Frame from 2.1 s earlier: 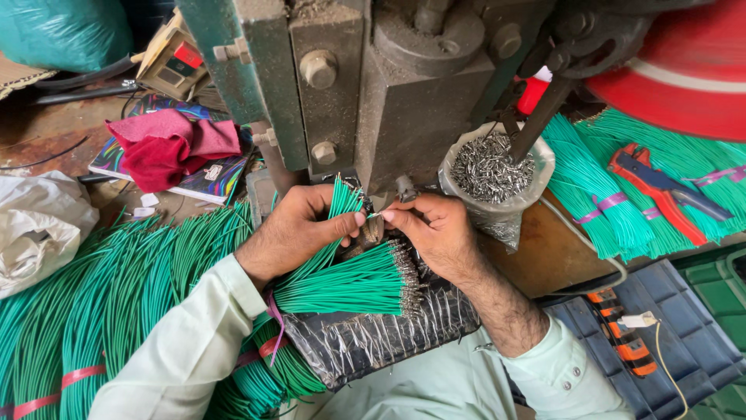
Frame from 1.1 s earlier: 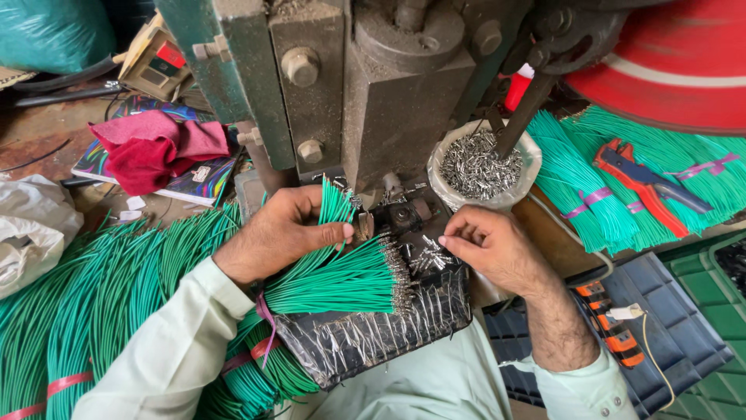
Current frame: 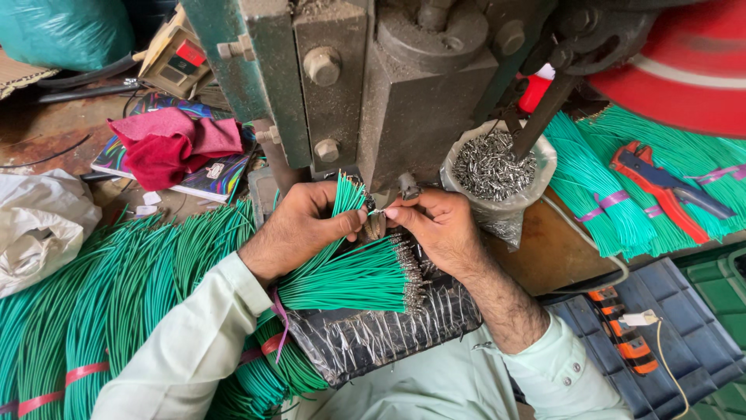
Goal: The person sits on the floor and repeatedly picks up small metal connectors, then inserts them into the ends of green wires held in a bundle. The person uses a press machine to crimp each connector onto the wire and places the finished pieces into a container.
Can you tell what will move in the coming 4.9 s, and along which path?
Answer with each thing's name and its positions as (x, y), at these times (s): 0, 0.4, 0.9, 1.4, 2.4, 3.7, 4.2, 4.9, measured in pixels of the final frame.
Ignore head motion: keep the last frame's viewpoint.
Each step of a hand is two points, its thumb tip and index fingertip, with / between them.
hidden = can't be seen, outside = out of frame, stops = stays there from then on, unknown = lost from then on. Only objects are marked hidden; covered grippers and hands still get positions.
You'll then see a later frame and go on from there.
right hand: (393, 213)/(388, 207) (394, 213)/(388, 206) (432, 264)/(428, 256) (446, 224)/(435, 217) (392, 212)/(386, 204) (391, 213)/(387, 208) (416, 234)/(408, 225) (408, 213)/(399, 206)

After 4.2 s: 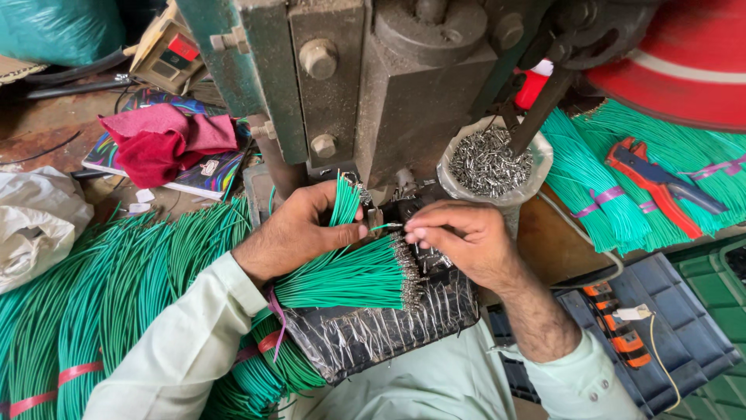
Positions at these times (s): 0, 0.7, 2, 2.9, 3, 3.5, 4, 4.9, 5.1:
left hand: (365, 232)/(360, 221) (358, 219)/(364, 217) (358, 217)/(359, 218) (356, 217)/(362, 220) (356, 217)/(360, 219) (361, 224)/(363, 227) (363, 222)/(363, 223) (364, 229)/(362, 221) (361, 218)/(363, 222)
right hand: (418, 234)/(409, 225) (409, 213)/(400, 206) (426, 241)/(428, 230) (393, 212)/(390, 206) (394, 211)/(389, 206) (424, 262)/(421, 255) (400, 213)/(394, 207) (419, 238)/(414, 231) (435, 261)/(434, 254)

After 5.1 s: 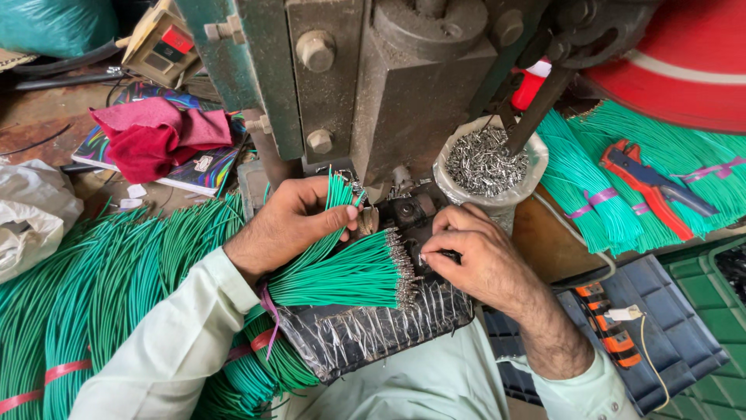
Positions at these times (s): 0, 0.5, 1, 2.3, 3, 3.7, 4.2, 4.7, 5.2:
right hand: (428, 257)/(428, 250) (405, 207)/(400, 199) (384, 210)/(382, 204) (399, 212)/(392, 202) (388, 218)/(382, 206) (414, 208)/(405, 202) (384, 212)/(381, 205) (425, 238)/(421, 229) (407, 210)/(396, 203)

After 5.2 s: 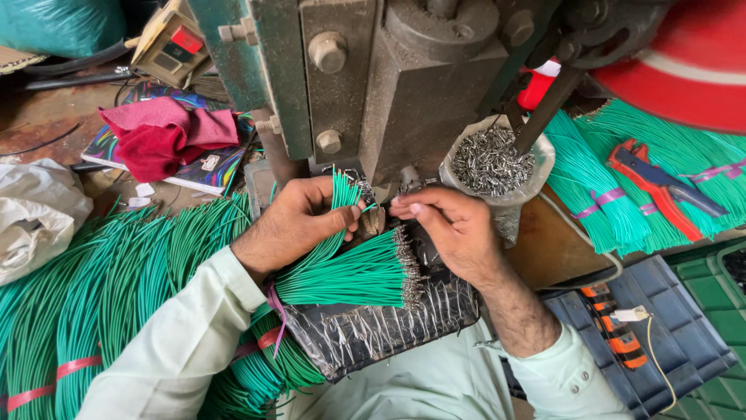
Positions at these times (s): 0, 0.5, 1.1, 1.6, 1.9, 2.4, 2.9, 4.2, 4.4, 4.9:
right hand: (415, 209)/(404, 201) (390, 208)/(389, 205) (440, 256)/(434, 245) (420, 205)/(412, 200) (392, 208)/(389, 203) (394, 215)/(388, 205) (433, 238)/(437, 236) (393, 210)/(388, 203) (416, 233)/(410, 223) (425, 210)/(418, 203)

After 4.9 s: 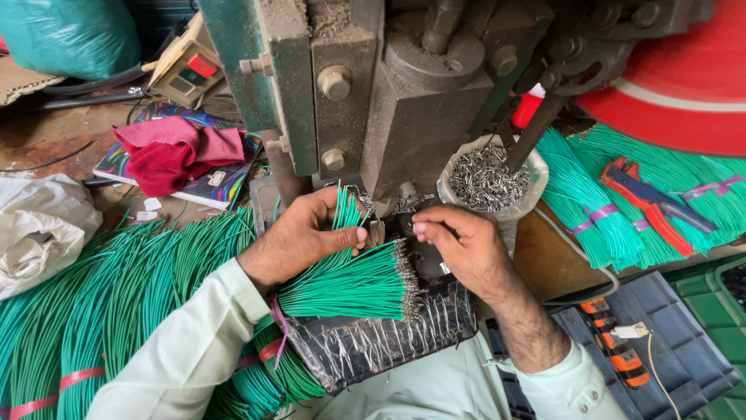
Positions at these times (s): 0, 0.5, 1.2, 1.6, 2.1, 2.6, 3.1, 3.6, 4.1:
small metal connector: (411, 225) (381, 220) (385, 229) hidden hidden hidden hidden hidden hidden
small metal connector: hidden hidden hidden (439, 264) (418, 231) (381, 225) (394, 240) hidden hidden
left hand: (362, 235)/(365, 224) (364, 239)/(371, 234) (361, 229)/(367, 234) (363, 238)/(369, 238) (362, 242)/(365, 241) (359, 234)/(365, 236) (359, 232)/(365, 235) (360, 235)/(362, 236) (357, 233)/(360, 238)
right hand: (423, 226)/(416, 219) (392, 221)/(388, 217) (400, 238)/(394, 228) (440, 272)/(444, 262) (429, 231)/(422, 227) (392, 228)/(388, 222) (409, 244)/(402, 235) (422, 229)/(415, 224) (390, 229)/(388, 223)

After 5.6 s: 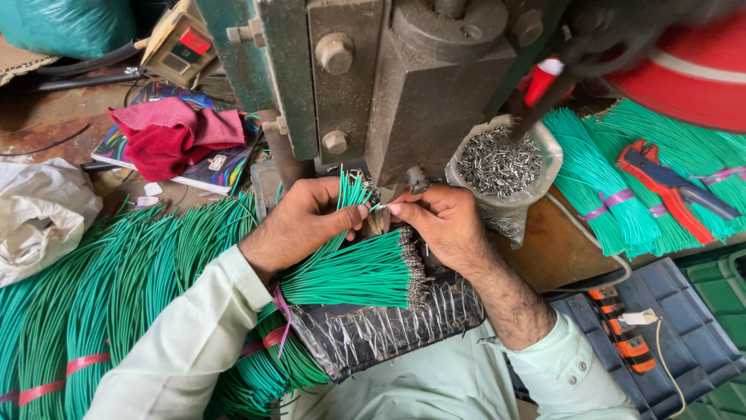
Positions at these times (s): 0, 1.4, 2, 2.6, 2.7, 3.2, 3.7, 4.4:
right hand: (397, 210)/(393, 206) (408, 197)/(406, 185) (430, 215)/(424, 211) (394, 208)/(390, 203) (397, 206)/(391, 202) (470, 176)/(467, 164) (482, 188)/(478, 182) (437, 204)/(433, 200)

